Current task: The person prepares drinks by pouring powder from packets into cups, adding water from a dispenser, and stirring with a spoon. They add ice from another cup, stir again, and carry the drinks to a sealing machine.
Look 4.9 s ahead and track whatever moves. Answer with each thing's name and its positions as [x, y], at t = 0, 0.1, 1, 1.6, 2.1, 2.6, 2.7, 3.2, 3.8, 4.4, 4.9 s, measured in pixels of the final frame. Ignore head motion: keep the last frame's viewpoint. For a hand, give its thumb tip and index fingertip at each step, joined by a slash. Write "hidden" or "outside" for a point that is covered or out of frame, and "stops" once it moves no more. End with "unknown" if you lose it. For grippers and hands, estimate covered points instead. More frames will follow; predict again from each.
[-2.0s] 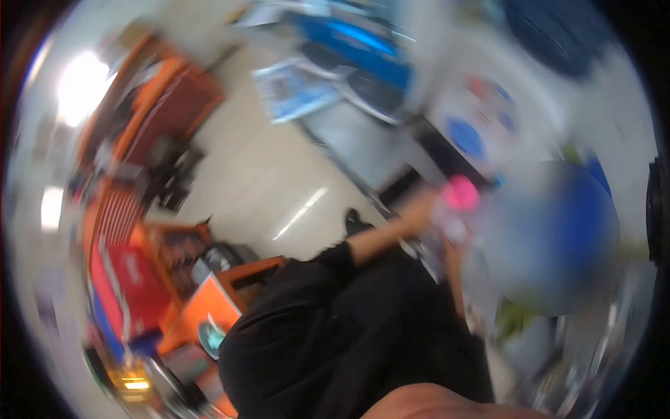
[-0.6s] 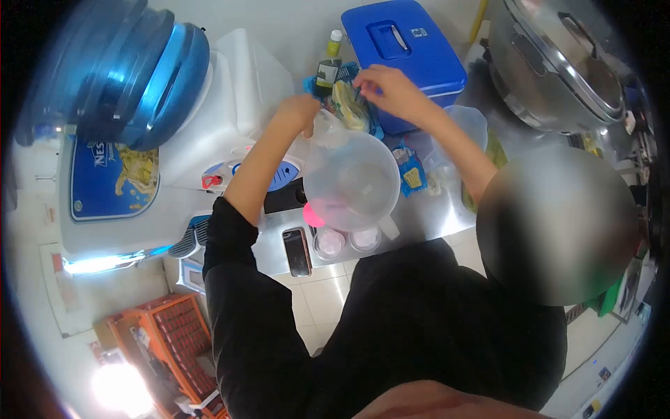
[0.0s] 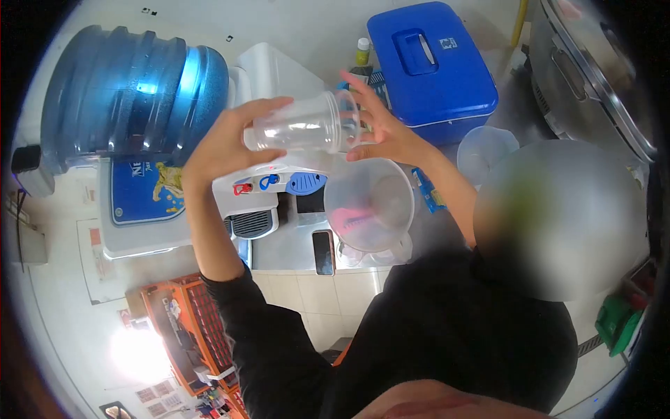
stack of clear plastic cups: [304, 124] [307, 128] [342, 152] stops
clear plastic cup: hidden hidden [358, 306] [292, 260] [294, 244] [289, 250] stops
clear plastic cup: hidden hidden [409, 270] hidden hidden [474, 240] [474, 240] [474, 240] [474, 240] [474, 240] [478, 232]
clear plastic cup: hidden hidden [387, 283] hidden hidden [432, 251] stops
yellow Nestea packet: [373, 124] [373, 124] [373, 124] hidden hidden hidden hidden [389, 134] [345, 186] [525, 314] [537, 263]
left hand: [277, 151]/[289, 101] [284, 164]/[294, 108] [353, 316]/[360, 287] [305, 266]/[279, 248] [303, 252]/[277, 243] [269, 265]/[266, 261] [295, 244]/[295, 241] [376, 121]/[368, 116] [134, 85]/[135, 35] [506, 338]/[537, 353] [490, 257]/[486, 223]
right hand: [346, 151]/[341, 88] [346, 160]/[337, 89] [355, 326]/[365, 286] [439, 279]/[453, 253] [422, 242]/[434, 212] [471, 255]/[498, 232] [468, 248]/[492, 226] [513, 243]/[527, 228] [477, 198]/[435, 193] [537, 335]/[531, 300] [539, 279]/[551, 263]

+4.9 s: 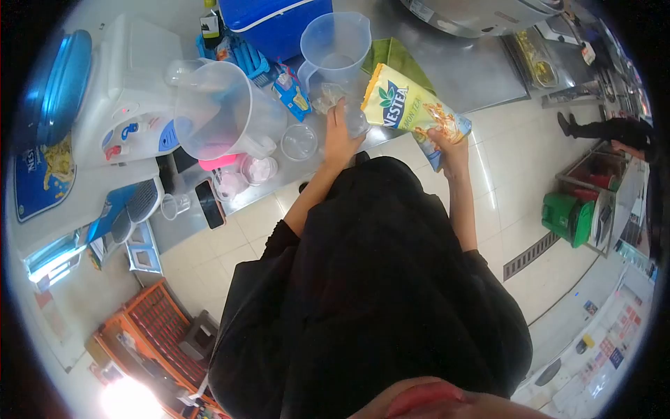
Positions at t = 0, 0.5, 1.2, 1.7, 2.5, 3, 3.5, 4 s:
clear plastic cup: [352, 122] [360, 116] [361, 119] [366, 99] [349, 114] [357, 117] [362, 117] [364, 114]
yellow Nestea packet: [415, 110] [415, 101] [416, 99] [408, 79] [405, 87] [409, 94] [413, 90] [418, 88]
left hand: [364, 132]/[342, 93] [372, 126]/[338, 86] [377, 127]/[339, 87] [374, 130]/[335, 91] [362, 120]/[333, 91] [372, 124]/[344, 93] [375, 125]/[349, 92] [378, 123]/[353, 91]
right hand: [428, 129]/[440, 115] [426, 120]/[442, 104] [430, 120]/[447, 97] [386, 100]/[385, 87] [428, 109]/[442, 87] [428, 118]/[447, 90] [433, 117]/[454, 90] [435, 114]/[456, 89]

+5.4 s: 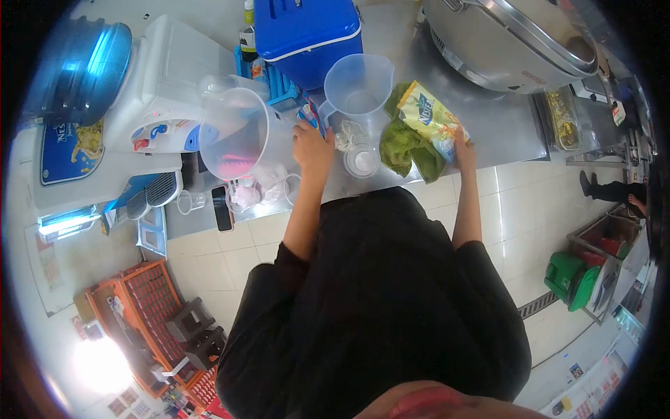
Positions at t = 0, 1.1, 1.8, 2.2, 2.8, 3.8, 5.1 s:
clear plastic cup: [294, 189] [294, 189] [320, 177] [322, 187] [318, 183] [316, 184] [313, 177]
blue Nestea packet: [311, 117] [407, 130] [382, 135] [351, 151] [327, 152] [318, 167] [312, 167]
left hand: [324, 123]/[308, 121] [304, 213]/[285, 193] [324, 191]/[328, 183] [332, 197]/[318, 174] [334, 195]/[302, 155] [334, 192]/[302, 156] [334, 188]/[295, 147]
right hand: [457, 127]/[461, 140] [417, 131]/[393, 121] [407, 136]/[392, 131] [366, 147]/[367, 139] [330, 160]/[353, 138] [319, 178]/[335, 153] [327, 188]/[339, 160]

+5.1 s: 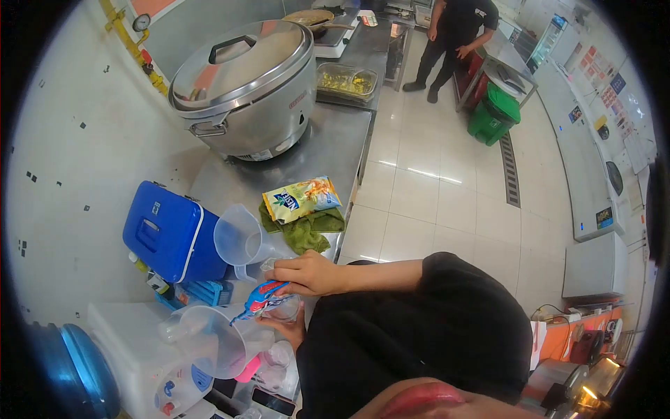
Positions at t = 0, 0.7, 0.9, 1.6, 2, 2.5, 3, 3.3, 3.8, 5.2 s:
clear plastic cup: [283, 310] [281, 297] [275, 301] [274, 303] [283, 301] [283, 305] [283, 300] [284, 299] [281, 295] [274, 305]
blue Nestea packet: [264, 299] [252, 287] [244, 298] [253, 292] [267, 295] [267, 293] [272, 281] [281, 267] [298, 253] [314, 163]
left hand: [301, 300]/[252, 307] [294, 295]/[246, 302] [292, 295]/[240, 302] [289, 297]/[235, 307] [298, 297]/[248, 301] [301, 300]/[249, 302] [299, 296]/[250, 299] [301, 295]/[250, 297] [300, 292]/[248, 297] [306, 318]/[284, 318]
right hand: [278, 294]/[263, 274] [261, 268]/[252, 253] [252, 276]/[244, 263] [262, 271]/[253, 261] [283, 270]/[273, 260] [290, 269]/[280, 257] [296, 259]/[291, 248] [299, 246]/[298, 221] [314, 239]/[306, 247] [311, 183]/[314, 178]

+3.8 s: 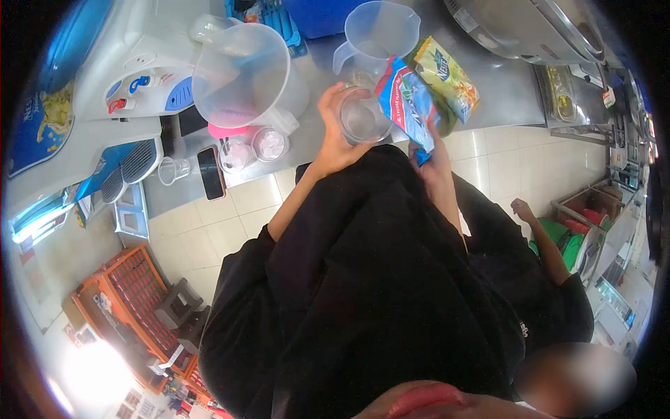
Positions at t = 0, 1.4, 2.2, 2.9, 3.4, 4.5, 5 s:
clear plastic cup: hidden [379, 110] [379, 110] [379, 110] [379, 110] [392, 98] [432, 77]
clear plastic cup: [364, 116] [334, 114] stops
yellow Nestea packet: [448, 78] [442, 77] [443, 87] [430, 98] [433, 91] [447, 83] [443, 97]
blue Nestea packet: [408, 107] [486, 81] stops
left hand: [380, 136]/[339, 80] [334, 150]/[319, 128] [340, 143]/[342, 122] [335, 144]/[329, 120] [335, 139]/[326, 116] [404, 115]/[379, 71] [426, 95]/[438, 45]
right hand: [432, 118]/[417, 112] [466, 84]/[469, 84] [476, 105]/[476, 100] [458, 112]/[470, 107] [463, 113]/[459, 108] [471, 96]/[461, 93] [467, 114]/[453, 112]

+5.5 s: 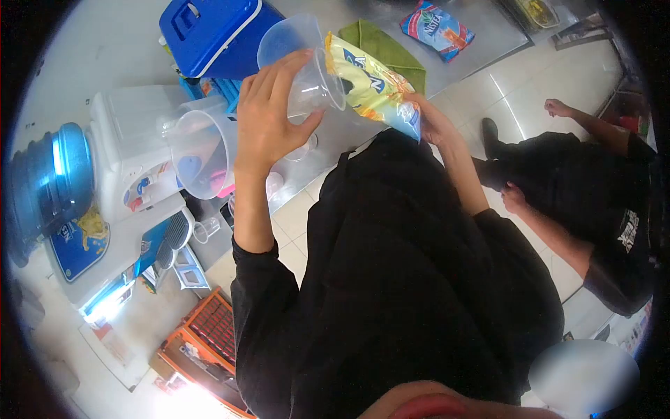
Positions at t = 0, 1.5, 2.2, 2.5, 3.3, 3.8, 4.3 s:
clear plastic cup: [315, 88] [320, 88] [317, 91] [317, 87] [322, 112] [328, 124] [337, 116]
yellow Nestea packet: [374, 86] [373, 90] [373, 89] [372, 86] [394, 60] [385, 55] [385, 55]
left hand: [315, 105]/[309, 53] [320, 105]/[327, 53] [316, 105]/[312, 58] [316, 100]/[310, 59] [347, 129]/[293, 91] [351, 130]/[302, 106] [350, 123]/[313, 100]
right hand: [405, 90]/[393, 96] [401, 92]/[390, 98] [402, 94]/[391, 100] [403, 92]/[392, 96] [418, 69]/[407, 72] [459, 58]/[453, 73] [447, 36]/[446, 30]

